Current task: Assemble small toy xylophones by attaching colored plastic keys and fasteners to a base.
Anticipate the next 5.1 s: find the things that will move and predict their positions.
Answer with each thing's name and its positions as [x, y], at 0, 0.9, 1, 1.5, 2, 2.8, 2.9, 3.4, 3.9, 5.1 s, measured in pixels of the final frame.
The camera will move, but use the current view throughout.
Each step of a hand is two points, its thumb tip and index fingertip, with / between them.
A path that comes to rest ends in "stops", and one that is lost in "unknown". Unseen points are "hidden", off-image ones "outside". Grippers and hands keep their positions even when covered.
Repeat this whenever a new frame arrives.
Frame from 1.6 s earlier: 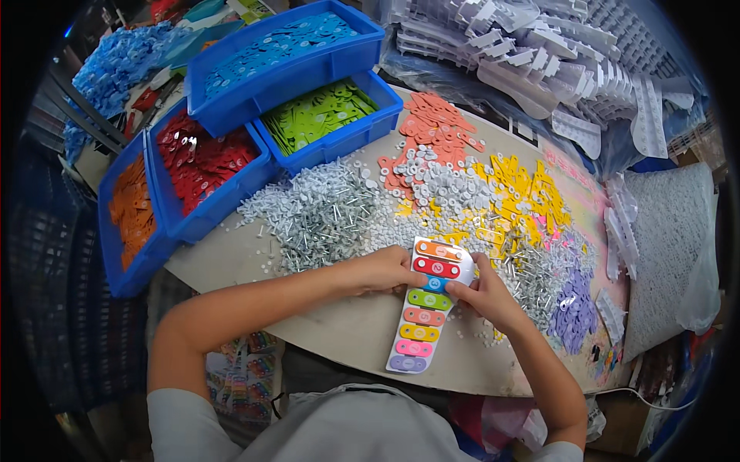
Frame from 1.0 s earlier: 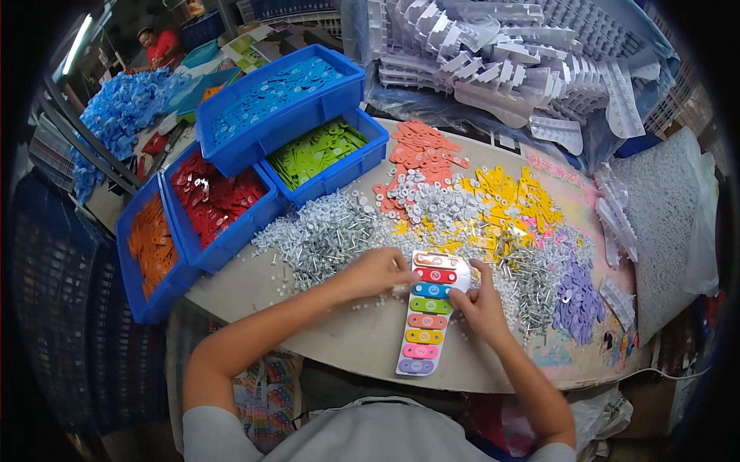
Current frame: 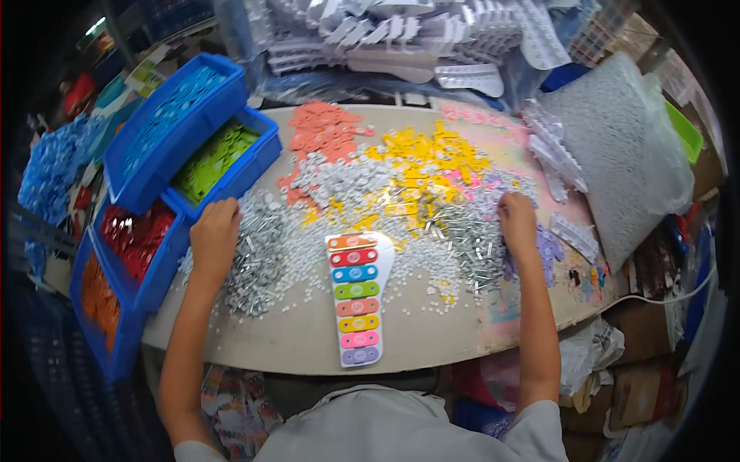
left hand: [239, 213]/[233, 214] [340, 290]/[345, 289] [341, 292]/[346, 291] [354, 290]/[342, 281] [354, 286]/[344, 277] [232, 214]/[232, 214] [235, 211]/[233, 212] [282, 260]/[280, 254] [340, 311]/[344, 308] [346, 296]/[336, 278]
right hand: [501, 211]/[502, 206] [386, 285]/[389, 280] [384, 284]/[387, 281] [384, 286]/[397, 287] [377, 282]/[383, 286] [450, 258]/[453, 252] [487, 236]/[491, 227] [515, 220]/[516, 218] [396, 299]/[392, 296] [380, 300]/[390, 314]

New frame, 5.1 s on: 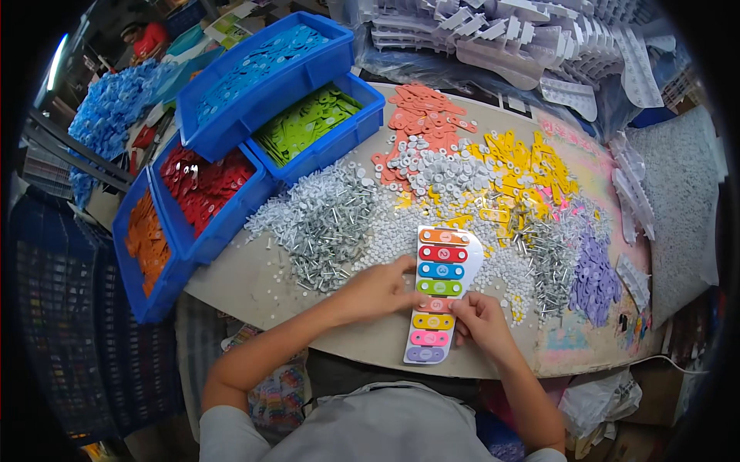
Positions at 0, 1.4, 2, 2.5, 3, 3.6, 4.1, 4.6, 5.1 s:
small white fastener pin: hidden [399, 318] [419, 321] stops
left hand: [423, 290]/[414, 268] [397, 321]/[397, 313] [410, 322]/[412, 318] [423, 320]/[407, 290] [429, 318]/[415, 306] [345, 271]/[333, 266] [257, 243]/[252, 244] [343, 294]/[342, 292] [405, 341]/[409, 337]
right hand: [453, 301]/[458, 317] [462, 324]/[463, 317] [447, 325]/[453, 322] [446, 323]/[454, 319] [445, 322]/[447, 316] [474, 309]/[473, 312] [494, 307]/[496, 301] [579, 255]/[581, 254] [451, 346]/[453, 347]

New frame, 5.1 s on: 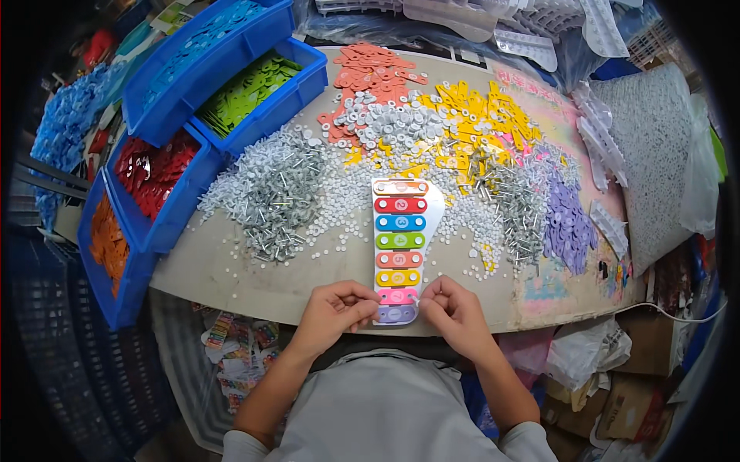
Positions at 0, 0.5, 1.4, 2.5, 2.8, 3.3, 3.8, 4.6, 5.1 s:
left hand: [373, 304]/[377, 299] [382, 300]/[383, 296] [391, 295]/[386, 260] [225, 215]/[221, 213] [226, 223]/[223, 221] [356, 302]/[359, 294] [377, 325]/[382, 318] [395, 312]/[370, 274] [396, 315]/[385, 277]
right hand: [423, 304]/[424, 305] [418, 299]/[428, 297] [413, 295]/[416, 299] [548, 211]/[551, 210] [554, 212]/[556, 208] [506, 249]/[507, 249] [415, 315]/[415, 314] [408, 317]/[419, 309] [412, 308]/[414, 299]

